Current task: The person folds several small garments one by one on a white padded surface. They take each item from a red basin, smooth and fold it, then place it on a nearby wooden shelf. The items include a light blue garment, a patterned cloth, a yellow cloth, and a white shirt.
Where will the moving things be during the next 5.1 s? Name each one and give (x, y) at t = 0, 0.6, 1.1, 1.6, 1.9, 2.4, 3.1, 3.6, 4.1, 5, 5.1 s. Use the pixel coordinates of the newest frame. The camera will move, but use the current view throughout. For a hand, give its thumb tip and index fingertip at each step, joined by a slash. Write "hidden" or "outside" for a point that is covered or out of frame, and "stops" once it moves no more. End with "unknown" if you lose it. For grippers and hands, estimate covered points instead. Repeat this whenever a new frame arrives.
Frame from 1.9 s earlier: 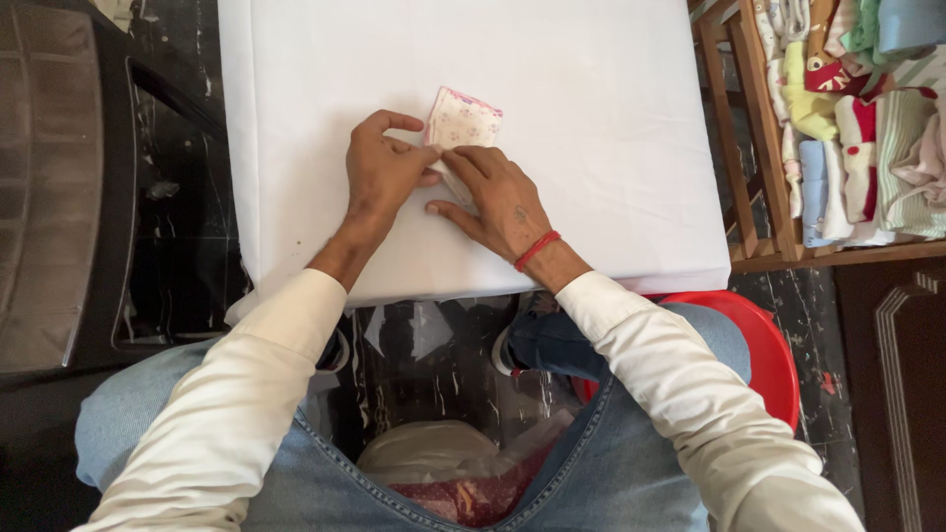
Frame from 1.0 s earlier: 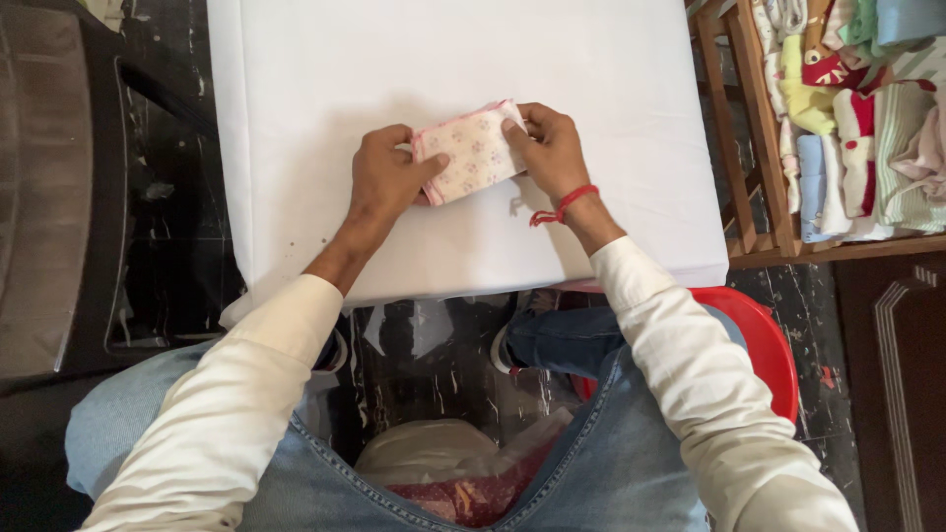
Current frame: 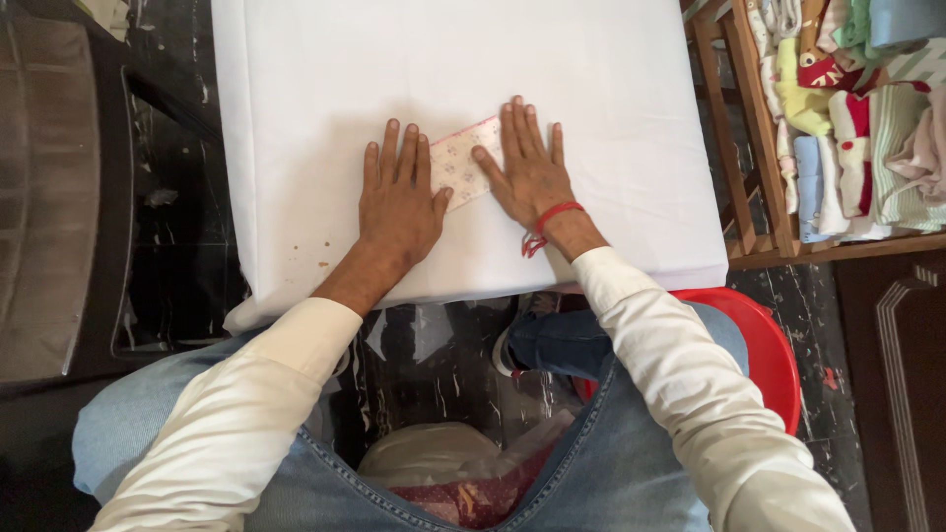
pink-edged patterned cloth: (466, 161) (471, 165) (476, 167) (456, 142) (462, 156) (459, 150) (456, 150) (553, 105) outside outside outside
left hand: (448, 192)/(421, 136) (452, 194)/(430, 134) (470, 174)/(469, 148) (444, 131)/(442, 123) (435, 138)/(446, 126) (453, 130)/(453, 135) (450, 143)/(446, 132) (476, 161)/(474, 155) (468, 186)/(457, 179) (473, 167)/(456, 169) (470, 169)/(453, 173)
right hand: (476, 148)/(509, 101) (486, 155)/(514, 158) (482, 144)/(479, 142) (486, 142)/(472, 131) (498, 143)/(477, 131) (508, 130)/(480, 114) (470, 161)/(464, 151) (572, 106)/(561, 94) outside outside outside

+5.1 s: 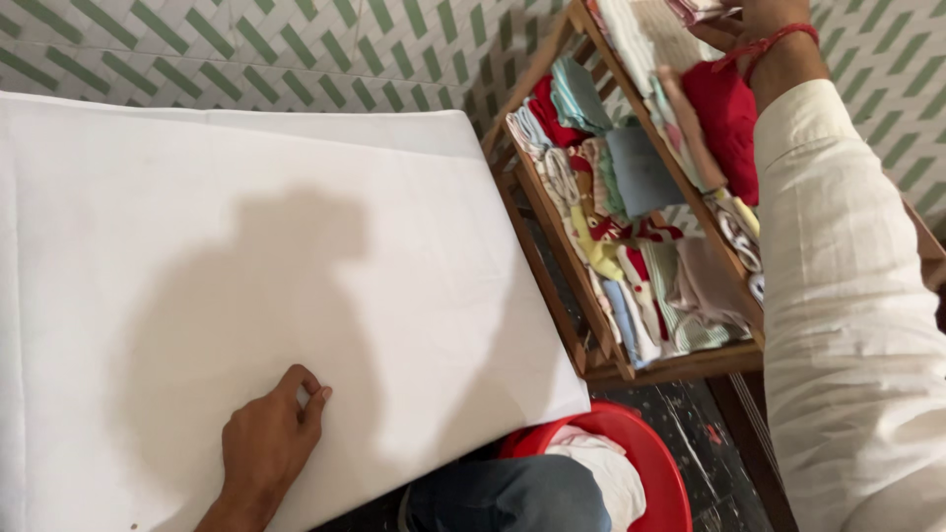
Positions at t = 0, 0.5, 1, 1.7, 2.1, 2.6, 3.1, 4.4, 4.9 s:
small yellow cloth: hidden hidden hidden outside outside (522, 522) hidden outside outside
white baby shirt with rainbow print: (606, 471) (606, 471) (606, 471) (601, 510) (612, 531) outside stops
left hand: (327, 395)/(311, 401) (323, 394)/(305, 400) (325, 398)/(307, 397) (324, 496)/(316, 453) (315, 507)/(312, 457) (315, 514)/(314, 470) (318, 512)/(315, 467) (300, 503)/(277, 454) (321, 498)/(278, 453)
right hand: outside outside/(679, 4) (747, 104)/(763, 82) outside/(592, 513) (572, 526)/(589, 516) (505, 522)/(518, 502) (513, 528)/(503, 523) (351, 484)/(349, 445) (331, 492)/(329, 422)

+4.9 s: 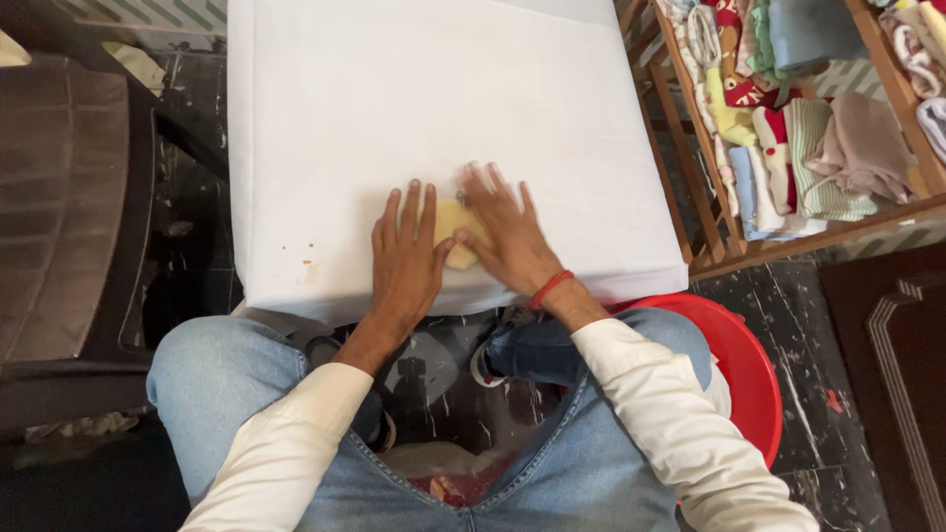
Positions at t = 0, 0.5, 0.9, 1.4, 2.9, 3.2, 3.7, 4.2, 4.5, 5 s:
small yellow cloth: (457, 233) (455, 231) (460, 234) (461, 236) outside outside hidden hidden hidden hidden
white baby shirt with rainbow print: (718, 389) (718, 389) (718, 389) (718, 389) (718, 389) (718, 389) (670, 374) (642, 377) stops
left hand: (450, 243)/(428, 191) (450, 248)/(433, 206) (450, 248)/(427, 203) (458, 262)/(441, 195) (456, 235)/(443, 202) (455, 237)/(444, 205) (446, 250)/(441, 226) (434, 251)/(434, 231) stops
right hand: (459, 238)/(467, 180) (452, 269)/(458, 203) (469, 274)/(473, 206) (475, 252)/(502, 232) outside outside (693, 352)/(702, 338) (647, 415)/(652, 414) (619, 402)/(627, 410) (587, 414)/(593, 400)

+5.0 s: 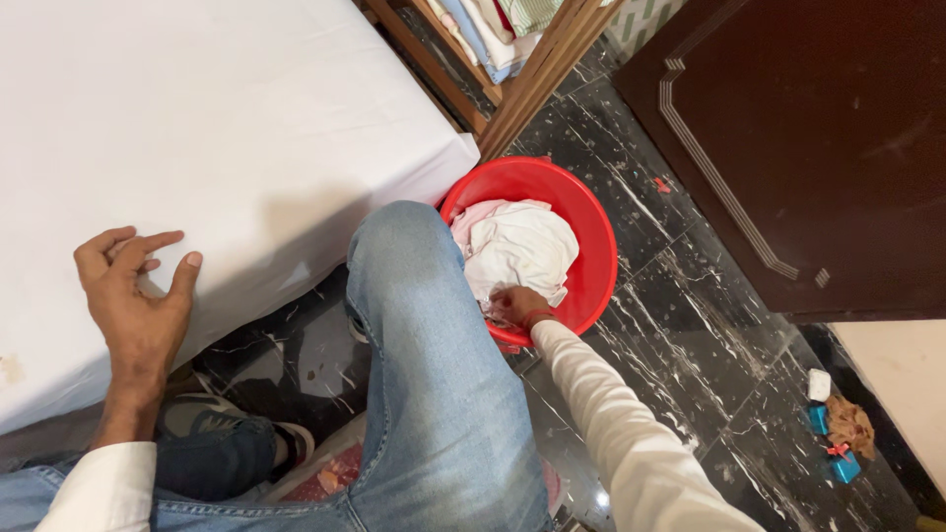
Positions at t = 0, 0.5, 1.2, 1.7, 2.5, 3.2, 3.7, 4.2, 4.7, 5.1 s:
white baby shirt with rainbow print: (520, 253) (521, 251) (552, 214) (455, 221) (371, 181) (67, 230) (68, 163) outside (162, 151) (144, 178)
left hand: (197, 263)/(180, 246) (195, 262)/(178, 247) (201, 246)/(188, 224) (455, 243)/(428, 170) (368, 189)/(342, 193) (121, 163)/(117, 103) outside unknown
right hand: (493, 314)/(494, 299) (509, 301)/(515, 295) (578, 179)/(584, 155) (474, 144)/(458, 86) (445, 119)/(448, 106) outside outside outside (144, 237)/(118, 224) (102, 334)/(89, 325)

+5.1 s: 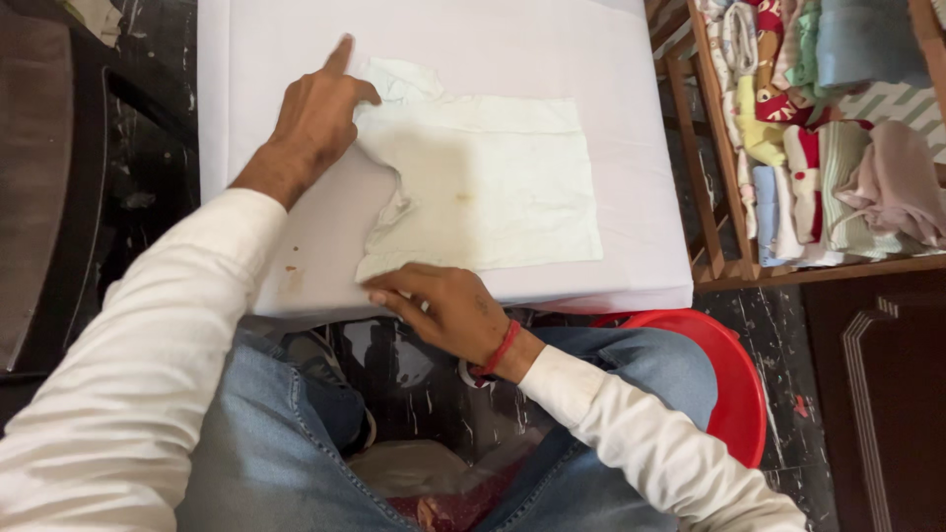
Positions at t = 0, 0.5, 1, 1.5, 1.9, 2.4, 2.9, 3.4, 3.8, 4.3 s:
left hand: (336, 113)/(373, 98) (444, 161)/(424, 107) (448, 177)/(419, 114) (443, 170)/(417, 112) (439, 167)/(414, 109) (439, 165)/(411, 108) (436, 166)/(413, 109) (440, 171)/(418, 112) (444, 186)/(424, 130) (437, 190)/(417, 135)
right hand: (380, 293)/(371, 276) (460, 158)/(472, 114) (469, 152)/(485, 106) (532, 127)/(564, 90) (479, 152)/(495, 105) (540, 123)/(578, 87) (490, 157)/(514, 111) (523, 149)/(556, 107) (490, 177)/(516, 131) (558, 166)/(594, 129)

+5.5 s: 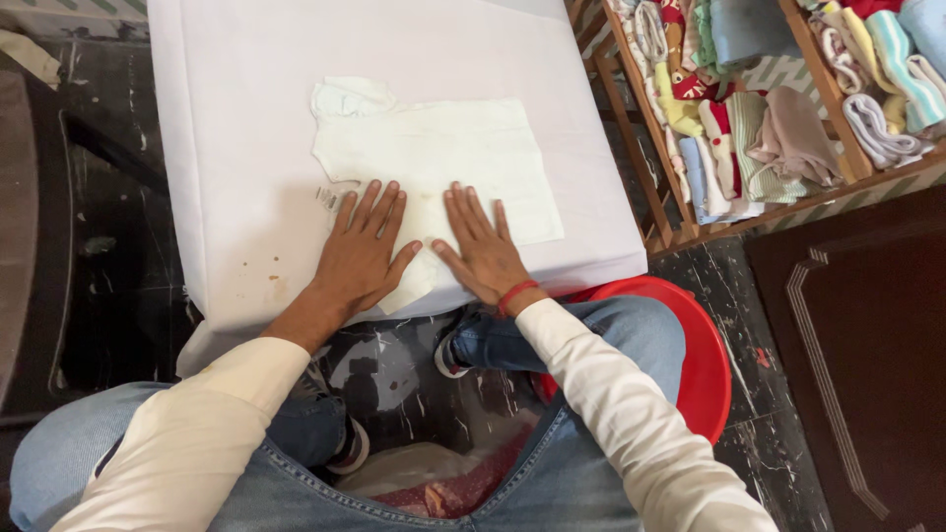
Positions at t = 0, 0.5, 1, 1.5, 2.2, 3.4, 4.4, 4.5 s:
left hand: (418, 244)/(402, 193) (430, 277)/(409, 211) (396, 300)/(419, 281) (374, 198)/(390, 183) (424, 222)/(411, 169) (371, 132)/(357, 84) (355, 117)/(360, 105) (356, 123)/(366, 112)
right hand: (439, 242)/(454, 192) (533, 205)/(571, 174) (558, 249)/(555, 235) (552, 187)/(553, 183) (458, 228)/(463, 170) (519, 128)/(527, 94) (520, 126)/(521, 116) (524, 129)/(523, 121)

